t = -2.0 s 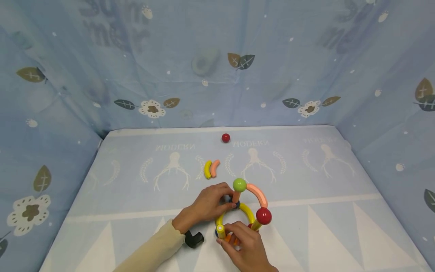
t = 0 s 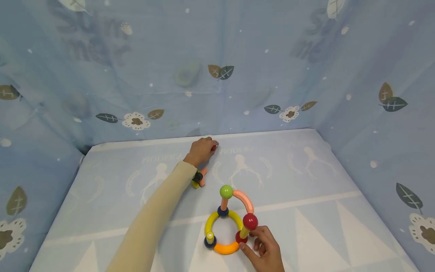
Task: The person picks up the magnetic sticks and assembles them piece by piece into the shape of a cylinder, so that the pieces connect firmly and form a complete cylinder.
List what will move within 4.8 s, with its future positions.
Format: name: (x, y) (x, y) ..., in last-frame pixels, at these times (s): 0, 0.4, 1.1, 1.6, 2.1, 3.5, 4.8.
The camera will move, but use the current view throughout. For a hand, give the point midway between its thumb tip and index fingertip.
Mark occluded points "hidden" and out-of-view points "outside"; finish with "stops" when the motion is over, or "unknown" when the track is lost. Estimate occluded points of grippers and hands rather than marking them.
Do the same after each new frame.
red magnetic ball: (213, 148) (211, 151) (208, 229) (211, 226) stops
curved pink magnetic stick: (203, 177) (203, 177) (203, 177) (203, 177) (203, 177) (209, 202) (210, 203)
curved yellow magnetic stick: (195, 184) (195, 184) (195, 184) (195, 184) (195, 184) (195, 184) (199, 175)
left hand: (215, 148) (212, 154) (212, 233) (216, 231) (213, 190) (213, 203) (196, 180)

